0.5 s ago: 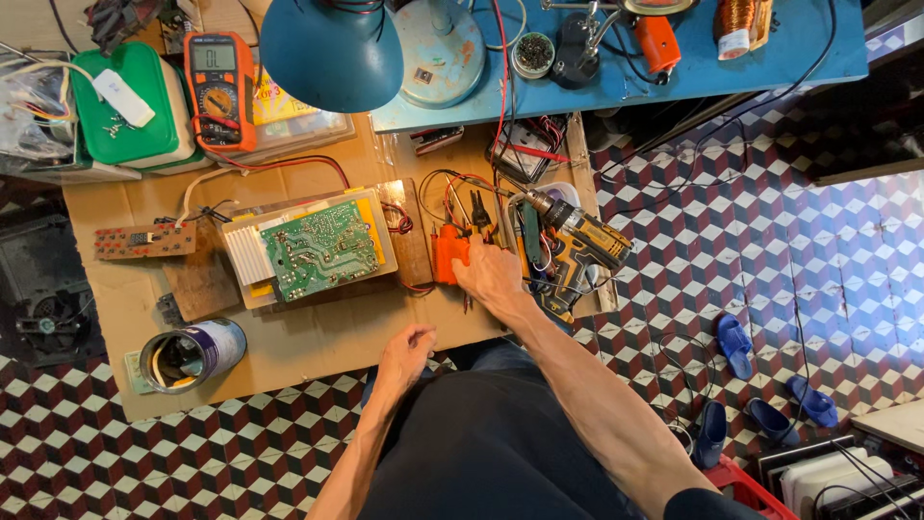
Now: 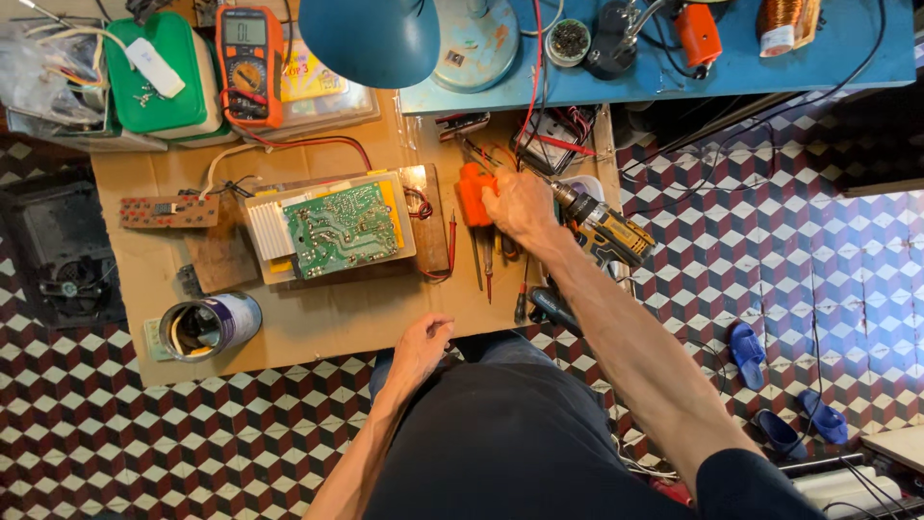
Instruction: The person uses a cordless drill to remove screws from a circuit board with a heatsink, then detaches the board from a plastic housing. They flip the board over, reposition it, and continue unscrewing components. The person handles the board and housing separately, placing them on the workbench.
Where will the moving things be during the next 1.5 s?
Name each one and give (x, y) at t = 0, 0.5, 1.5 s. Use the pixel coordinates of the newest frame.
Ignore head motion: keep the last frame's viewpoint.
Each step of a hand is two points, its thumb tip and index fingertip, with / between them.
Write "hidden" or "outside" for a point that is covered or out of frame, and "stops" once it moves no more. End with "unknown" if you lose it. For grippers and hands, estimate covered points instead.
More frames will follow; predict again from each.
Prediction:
small orange plastic module with wires: (476, 195) (474, 185) (472, 219)
left hand: (449, 327)/(451, 323) (449, 330)/(450, 326) (422, 230)/(444, 252)
right hand: (486, 188)/(502, 187) (480, 179)/(499, 173) (501, 235)/(513, 252)

